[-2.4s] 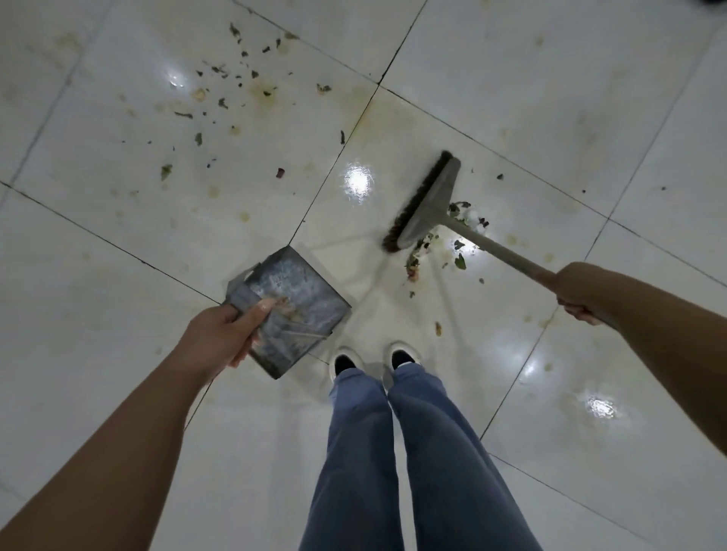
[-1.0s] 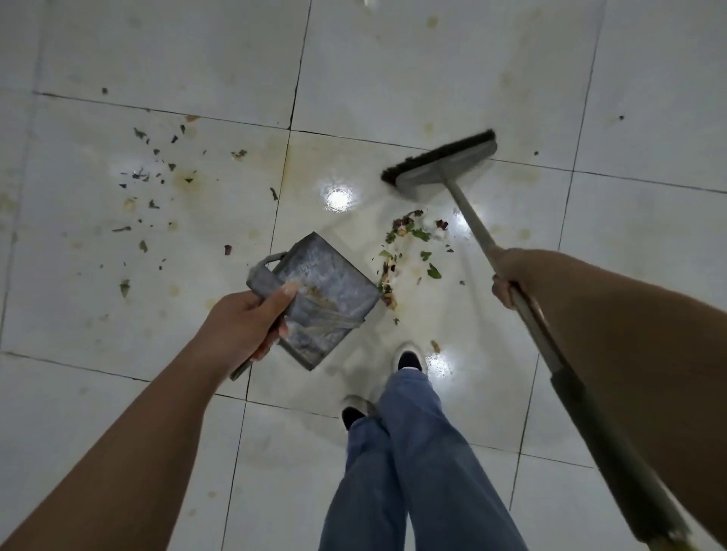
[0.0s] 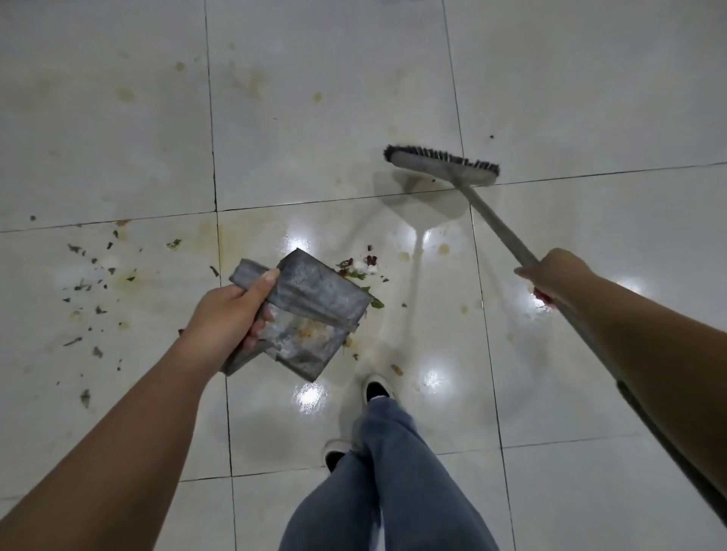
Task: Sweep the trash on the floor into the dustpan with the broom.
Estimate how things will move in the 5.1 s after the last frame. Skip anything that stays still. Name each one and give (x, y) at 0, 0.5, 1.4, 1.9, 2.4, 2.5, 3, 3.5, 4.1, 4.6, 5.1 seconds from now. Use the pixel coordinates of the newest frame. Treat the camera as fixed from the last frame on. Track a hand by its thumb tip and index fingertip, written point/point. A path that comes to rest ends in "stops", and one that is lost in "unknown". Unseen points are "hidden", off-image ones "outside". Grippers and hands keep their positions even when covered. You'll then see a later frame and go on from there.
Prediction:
gray long-handled broom: (508, 239) (441, 277) (391, 484) (385, 430) (388, 420) (377, 415) (161, 442) outside outside outside outside
gray metal dustpan: (312, 315) (310, 346) (181, 518) (207, 518) (240, 475) (224, 481) outside outside outside outside outside
left hand: (275, 267)/(269, 314) (281, 314)/(275, 359) (184, 499)/(165, 549) (204, 467)/(177, 524) (239, 440)/(209, 489) (220, 440)/(191, 489) outside outside outside outside outside
right hand: (518, 270)/(538, 287) (449, 297)/(445, 300) (400, 487)/(393, 491) (400, 431)/(394, 452) (402, 425)/(400, 442) (387, 425)/(386, 443) (183, 446)/(176, 461) outside outside outside outside

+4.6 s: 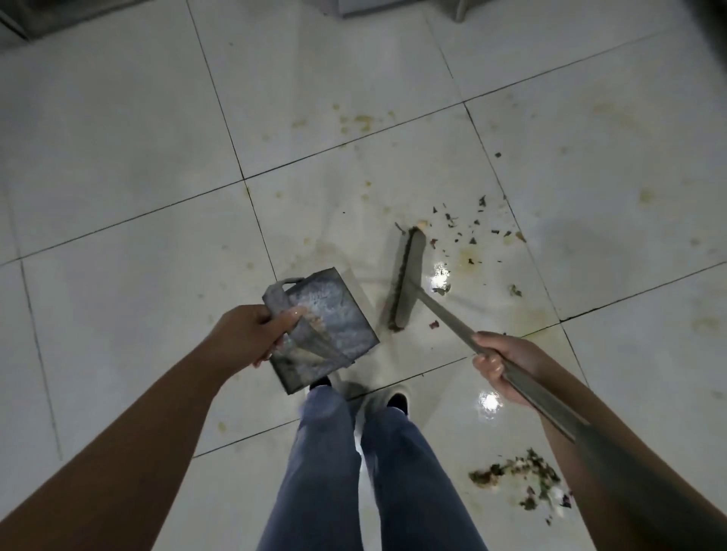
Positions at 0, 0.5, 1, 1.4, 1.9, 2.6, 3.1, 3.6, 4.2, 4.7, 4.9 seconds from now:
gray long-handled broom: (457, 326) (325, 210) (340, 211) (293, 161) (413, 205) (466, 202) (497, 187) (509, 216) (528, 75) (599, 219) (604, 199)
gray metal dustpan: (321, 329) (228, 230) (216, 202) (226, 211) (262, 174) (337, 156) (378, 134) (389, 98) (437, 63) (514, 39) (533, 51)
left hand: (302, 305)/(277, 344) (212, 217)/(190, 253) (218, 194)/(189, 227) (210, 191)/(187, 223) (253, 153)/(231, 190) (333, 135)/(306, 161) (385, 129)/(359, 148) (400, 82)/(375, 93) (445, 50)/(421, 58) (526, 35)/(500, 36) (543, 48)/(511, 47)
right hand: (472, 338)/(482, 342) (329, 211)/(335, 212) (351, 223)/(354, 229) (302, 167)/(305, 164) (423, 205)/(426, 213) (475, 203)/(476, 215) (508, 201)/(510, 200) (525, 232)/(521, 224) (536, 91)/(542, 86) (613, 238)/(616, 231) (611, 216)/(609, 210)

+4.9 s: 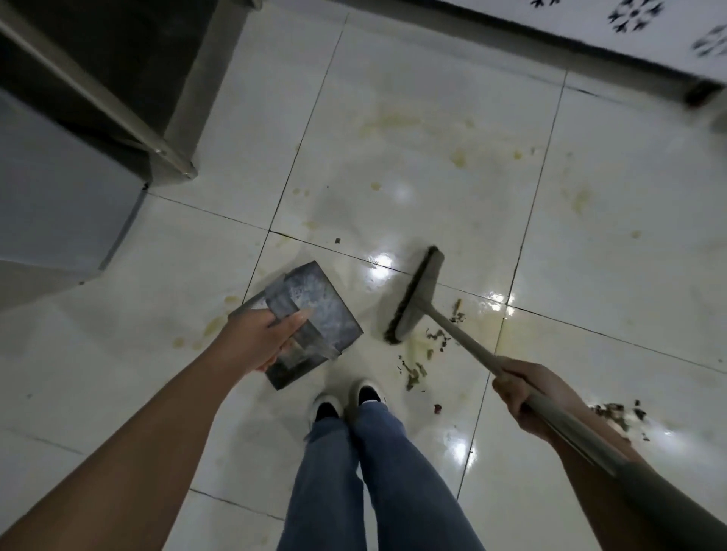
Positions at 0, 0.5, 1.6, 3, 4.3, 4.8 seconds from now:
gray long-handled broom: (475, 349) (500, 398) (631, 533) (667, 534) outside outside
gray metal dustpan: (302, 324) (304, 356) (430, 479) (561, 546) outside outside
left hand: (306, 308)/(283, 347) (319, 335)/(293, 365) (471, 487)/(430, 510) outside (672, 550)/outside outside
right hand: (494, 358)/(490, 364) (517, 408)/(513, 413) (642, 542)/outside (682, 544)/(675, 549) outside outside

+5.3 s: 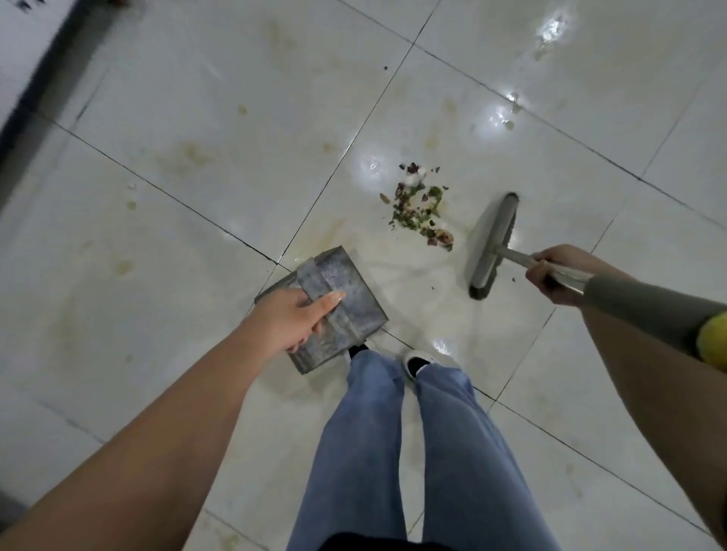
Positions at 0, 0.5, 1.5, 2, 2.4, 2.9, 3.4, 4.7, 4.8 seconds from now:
gray long-handled broom: (520, 259) (542, 307) (556, 306) (507, 312) (546, 336) (580, 305) (695, 192) outside outside
gray metal dustpan: (326, 309) (292, 297) (385, 287) (387, 285) (393, 310) (417, 324) (489, 244) outside outside
left hand: (339, 290)/(313, 328) (316, 277)/(291, 313) (399, 279)/(369, 305) (404, 299)/(368, 325) (410, 300)/(378, 332) (414, 271)/(378, 316) (452, 208)/(436, 266) (700, 258)/outside (690, 144)/outside
right hand: (531, 260)/(531, 262) (552, 324)/(550, 328) (555, 333)/(559, 338) (506, 326)/(515, 331) (541, 359)/(547, 364) (580, 331)/(593, 338) (709, 218)/outside outside outside

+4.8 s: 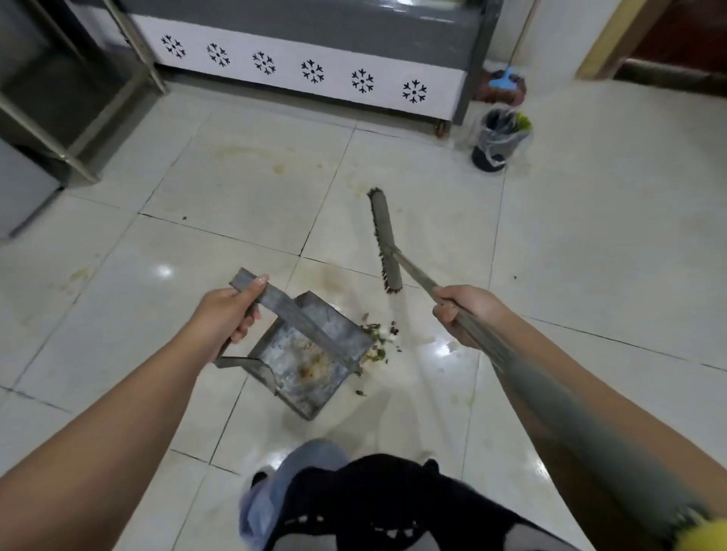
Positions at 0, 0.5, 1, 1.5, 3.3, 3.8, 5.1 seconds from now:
gray long-handled broom: (425, 282) (510, 149) (521, 71) (460, 41) (380, 131) (406, 177) (310, 152)
gray metal dustpan: (310, 354) (454, 238) (471, 124) (458, 79) (424, 163) (471, 216) (352, 180)
left hand: (265, 272)/(256, 310) (392, 169)/(394, 198) (439, 99)/(446, 120) (419, 67)/(434, 84) (424, 169)/(442, 170) (473, 215)/(493, 216) (330, 202)/(362, 198)
right hand: (431, 291)/(438, 294) (516, 161)/(528, 159) (529, 79)/(538, 73) (465, 48)/(474, 37) (381, 130)/(386, 122) (407, 173)/(413, 167) (315, 149)/(318, 142)

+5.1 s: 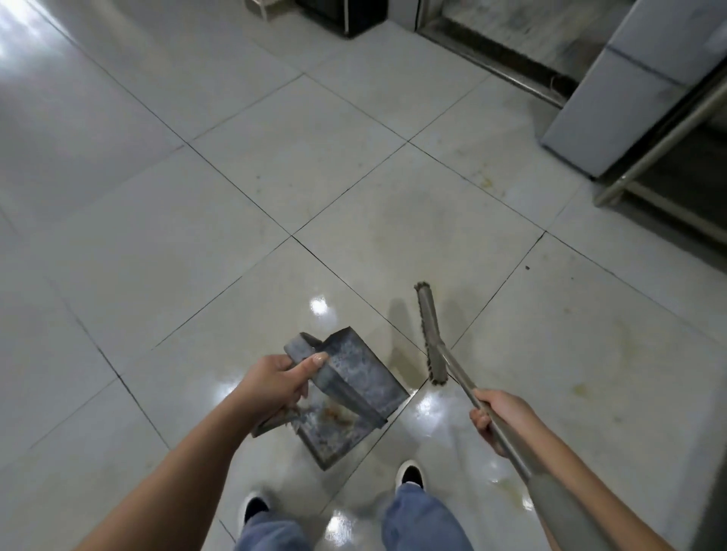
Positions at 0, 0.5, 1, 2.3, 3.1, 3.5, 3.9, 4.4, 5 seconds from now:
gray long-handled broom: (465, 383) (324, 476) outside (171, 486) (193, 386) (227, 409) (199, 401) (222, 418) (217, 415)
gray metal dustpan: (343, 396) (168, 430) (23, 539) (122, 342) (158, 315) (161, 311) (167, 311) (176, 314) (169, 313)
pile of vegetable scraps: (308, 393) (308, 393) (308, 393) (308, 393) (254, 354) (218, 337) (212, 339) (221, 342) (221, 342)
left hand: (322, 350)/(300, 391) (178, 388)/(138, 423) (28, 470)/outside (122, 341)/(87, 339) (167, 310)/(140, 305) (168, 304)/(143, 300) (172, 303)/(148, 298) (188, 304)/(161, 300) (184, 313)/(161, 305)
right hand: (472, 395)/(473, 400) (327, 495)/(321, 508) outside (170, 492)/(158, 494) (188, 399)/(175, 400) (215, 425)/(207, 424) (187, 418)/(177, 415) (220, 433)/(210, 430) (214, 426)/(203, 426)

